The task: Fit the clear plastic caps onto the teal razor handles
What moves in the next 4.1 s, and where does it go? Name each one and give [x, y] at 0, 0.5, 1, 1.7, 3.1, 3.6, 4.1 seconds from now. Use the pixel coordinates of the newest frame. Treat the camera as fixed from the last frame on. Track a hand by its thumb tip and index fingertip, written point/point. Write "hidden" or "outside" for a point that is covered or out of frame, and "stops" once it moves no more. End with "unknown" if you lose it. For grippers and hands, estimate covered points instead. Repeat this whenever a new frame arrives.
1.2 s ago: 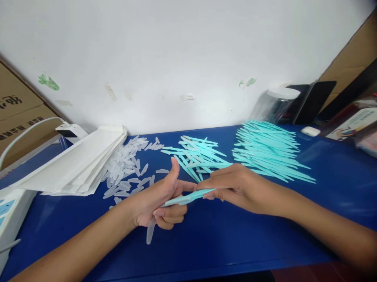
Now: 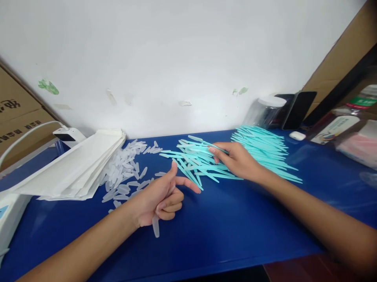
clear plastic cap: [156, 226] [158, 199] [172, 200] [154, 195] stops
bunch of teal razor handles: hidden hidden hidden hidden [255, 142] [253, 138] [252, 117]
left hand: [177, 161]/[197, 192] [151, 150]/[171, 165] [177, 162]/[183, 179] [151, 150]/[131, 151] [146, 151]/[132, 153] [149, 154]/[139, 156] [146, 152]/[140, 156]
right hand: [209, 149]/[217, 162] [204, 163]/[201, 154] [182, 206]/[177, 206] [245, 144]/[254, 134] [256, 146]/[260, 145] [258, 136]/[257, 137] [260, 123]/[267, 132]

